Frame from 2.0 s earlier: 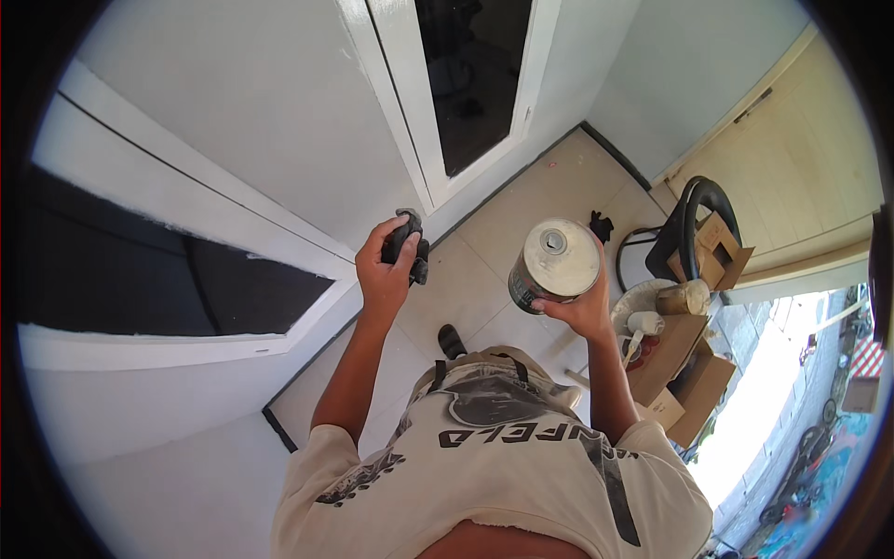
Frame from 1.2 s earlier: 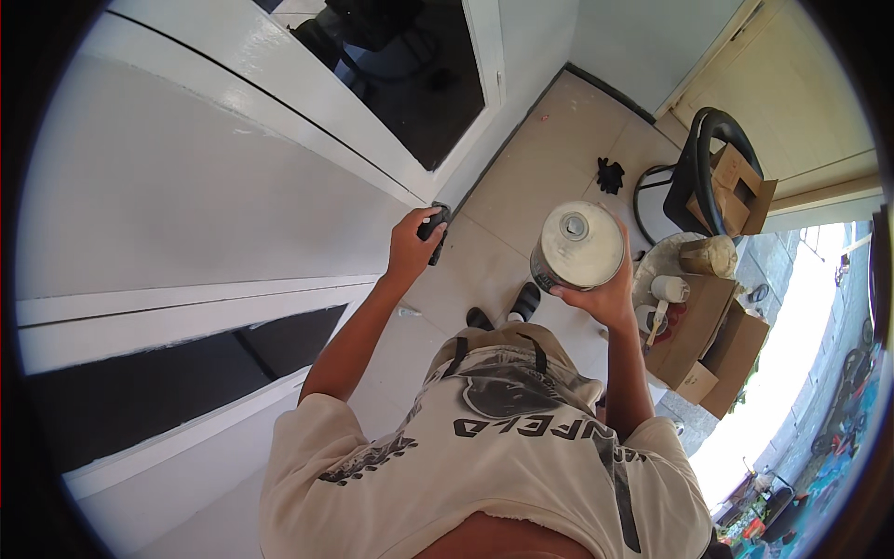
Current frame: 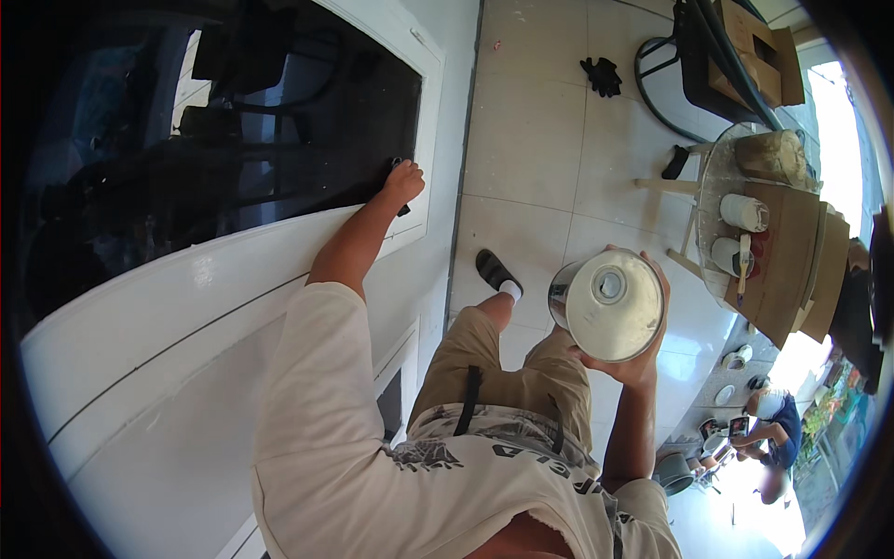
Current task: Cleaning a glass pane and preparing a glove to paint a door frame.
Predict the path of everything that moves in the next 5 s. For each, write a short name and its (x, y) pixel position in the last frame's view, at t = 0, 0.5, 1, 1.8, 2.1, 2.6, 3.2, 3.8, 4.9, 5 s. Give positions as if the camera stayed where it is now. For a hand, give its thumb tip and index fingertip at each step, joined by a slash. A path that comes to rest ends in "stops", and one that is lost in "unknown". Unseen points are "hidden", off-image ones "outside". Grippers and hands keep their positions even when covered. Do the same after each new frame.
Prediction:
green metal can with silver top: (608, 305) (610, 308) (620, 315) (626, 316) (626, 309) (634, 311) (619, 309) (626, 314) (739, 396) (751, 417)
dark crumpled rag: (400, 187) (394, 189) (387, 190) (378, 199) (389, 197) (374, 203) (396, 195) (398, 192) (641, 236) (672, 261)
left hand: (414, 184)/(412, 186) (408, 188)/(405, 190) (390, 194)/(393, 189) (381, 198)/(384, 196) (398, 193)/(395, 194) (385, 195)/(384, 195) (405, 194)/(403, 195) (411, 190)/(410, 191) (633, 227)/(648, 198) (670, 248)/(686, 223)
right hand: (570, 364)/(644, 255) (577, 352)/(644, 266) (582, 356)/(654, 273) (591, 357)/(655, 277) (588, 354)/(656, 274) (600, 349)/(667, 267) (586, 345)/(652, 268) (593, 350)/(662, 274) (686, 429)/(778, 363) (703, 446)/(792, 387)

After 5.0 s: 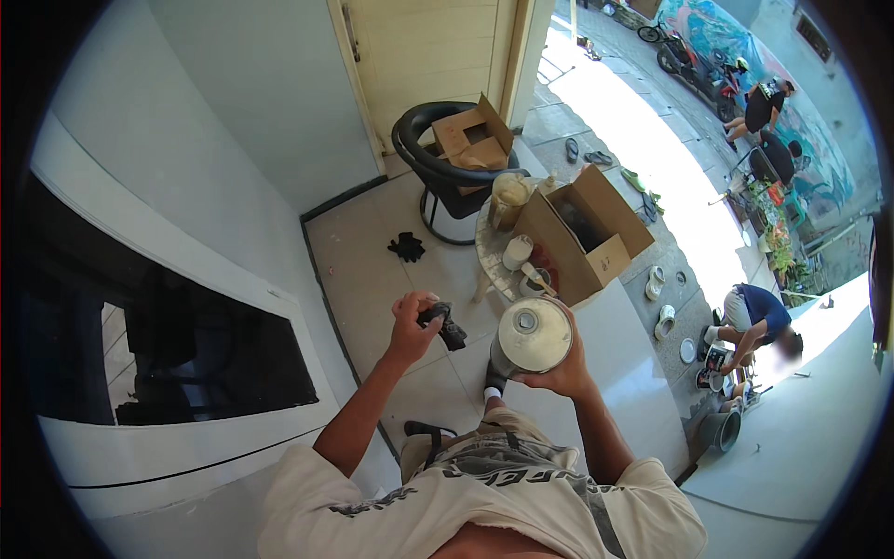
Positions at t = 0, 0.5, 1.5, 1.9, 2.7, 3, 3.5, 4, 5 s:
green metal can with silver top: (531, 338) (593, 343) (624, 328) (591, 326) (588, 328) (572, 328) (573, 345) (575, 340) (573, 335)
dark crumpled rag: (443, 324) (490, 324) (539, 358) (514, 351) (524, 345) (514, 342) (509, 340) (501, 340) (499, 362)
left hand: (438, 320)/(431, 301) (488, 298)/(489, 287) (536, 327)/(541, 297) (515, 320)/(506, 301) (531, 324)/(536, 308) (524, 317)/(528, 307) (525, 319)/(535, 305) (506, 313)/(518, 285) (544, 312)/(547, 291)
right hand: (516, 380)/(546, 298) (566, 384)/(614, 303) (596, 373)/(649, 282) (576, 380)/(618, 272) (549, 374)/(621, 294) (552, 384)/(621, 299) (538, 394)/(609, 301) (546, 388)/(614, 299) (550, 378)/(612, 292)

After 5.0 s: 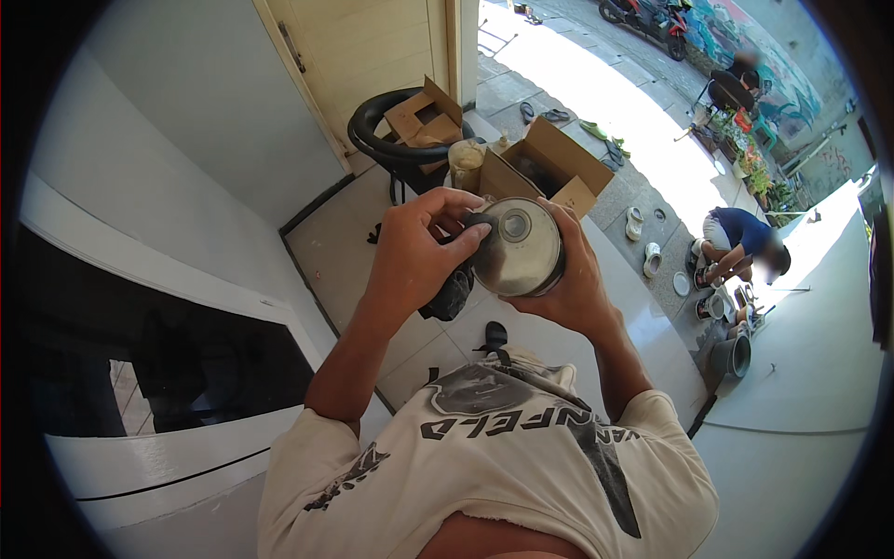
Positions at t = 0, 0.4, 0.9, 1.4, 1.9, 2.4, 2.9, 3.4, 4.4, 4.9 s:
green metal can with silver top: (517, 247) (514, 247) (510, 249) (509, 252) (508, 255) (505, 254) (502, 254) (499, 254) stops
left hand: (481, 229)/(479, 211) (476, 223)/(473, 211) (480, 237)/(478, 224) (478, 237)/(478, 228) (478, 239)/(477, 235) stops

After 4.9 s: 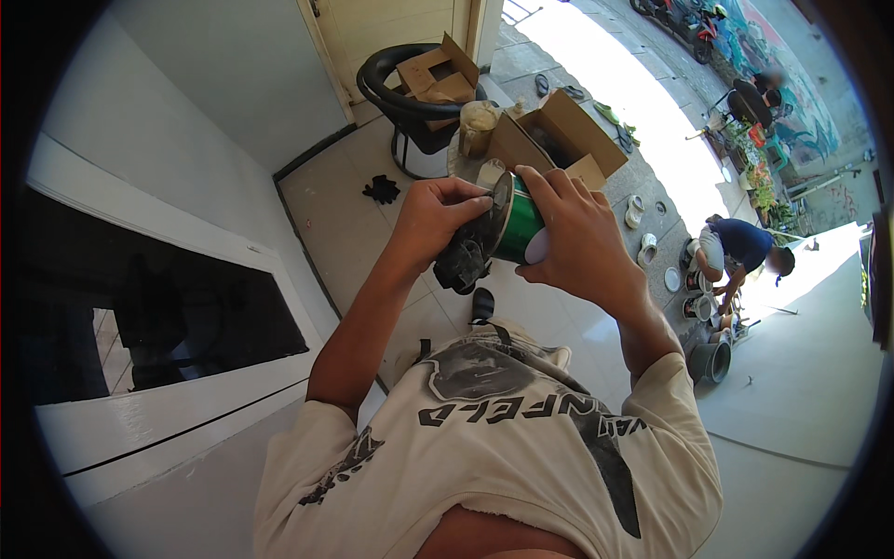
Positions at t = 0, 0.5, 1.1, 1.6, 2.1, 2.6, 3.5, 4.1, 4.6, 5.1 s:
green metal can with silver top: (515, 218) (508, 216) (499, 214) (430, 272) (420, 293) (427, 288) (438, 297) (437, 303) (448, 300) (442, 296)
dark crumpled rag: hidden (464, 256) (431, 249) (282, 324) (277, 352) (281, 359) (299, 356) (295, 352) (292, 346) (295, 353)

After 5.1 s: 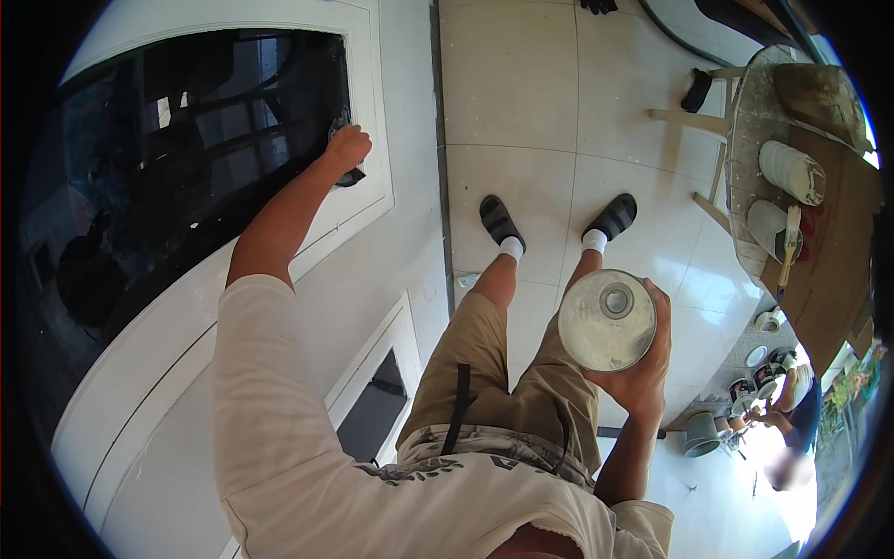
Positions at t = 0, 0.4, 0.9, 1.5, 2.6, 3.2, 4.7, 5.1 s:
green metal can with silver top: (608, 321) (610, 313) (610, 312) (621, 308) (610, 307) (624, 309) (638, 322) (644, 324)
dark crumpled rag: (345, 152) (347, 149) (345, 162) (344, 160) (346, 152) (348, 161) (317, 182) (341, 170)
left hand: (359, 155)/(356, 154) (357, 144)/(357, 145) (358, 162)/(357, 162) (364, 159)/(363, 161) (355, 151)/(354, 153) (362, 160)/(361, 160) (334, 178)/(333, 178) (359, 167)/(359, 167)
right hand: (582, 353)/(651, 280) (586, 348)/(651, 277) (587, 349)/(650, 275) (592, 346)/(662, 273) (585, 344)/(647, 271) (602, 346)/(664, 274) (613, 358)/(684, 286) (613, 358)/(685, 288)

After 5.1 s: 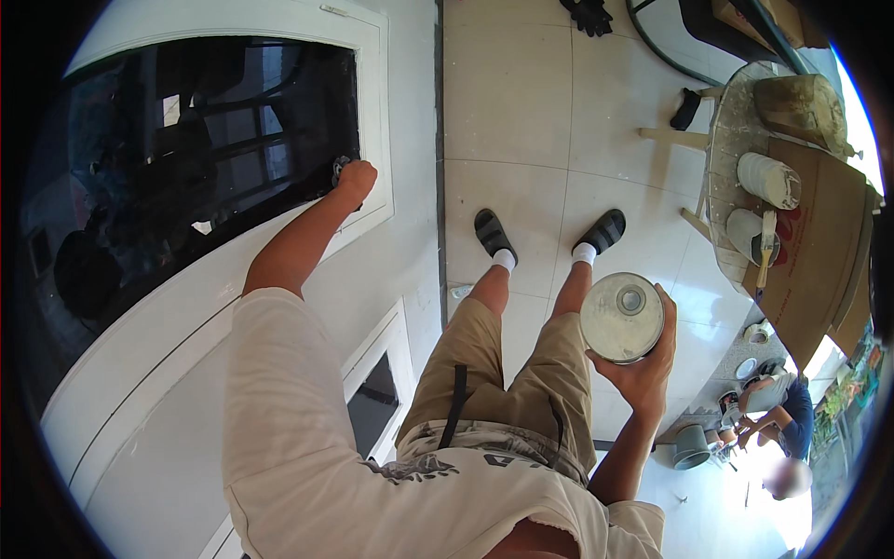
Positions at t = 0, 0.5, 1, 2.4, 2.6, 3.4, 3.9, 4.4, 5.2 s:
green metal can with silver top: (622, 319) (609, 316) (605, 314) (750, 400) (761, 420) (823, 428) hidden hidden hidden
dark crumpled rag: (345, 180) (331, 190) (350, 160) (626, 292) (673, 317) hidden hidden hidden hidden
left hand: (362, 178)/(362, 178) (348, 182)/(348, 183) (365, 150)/(365, 150) (625, 272)/(632, 256) (675, 300)/(686, 289) (769, 432)/(837, 371) unknown
right hand: (594, 351)/(658, 285) (589, 350)/(648, 278) (578, 350)/(640, 282) (701, 422)/(789, 373) (715, 447)/(800, 394) unknown

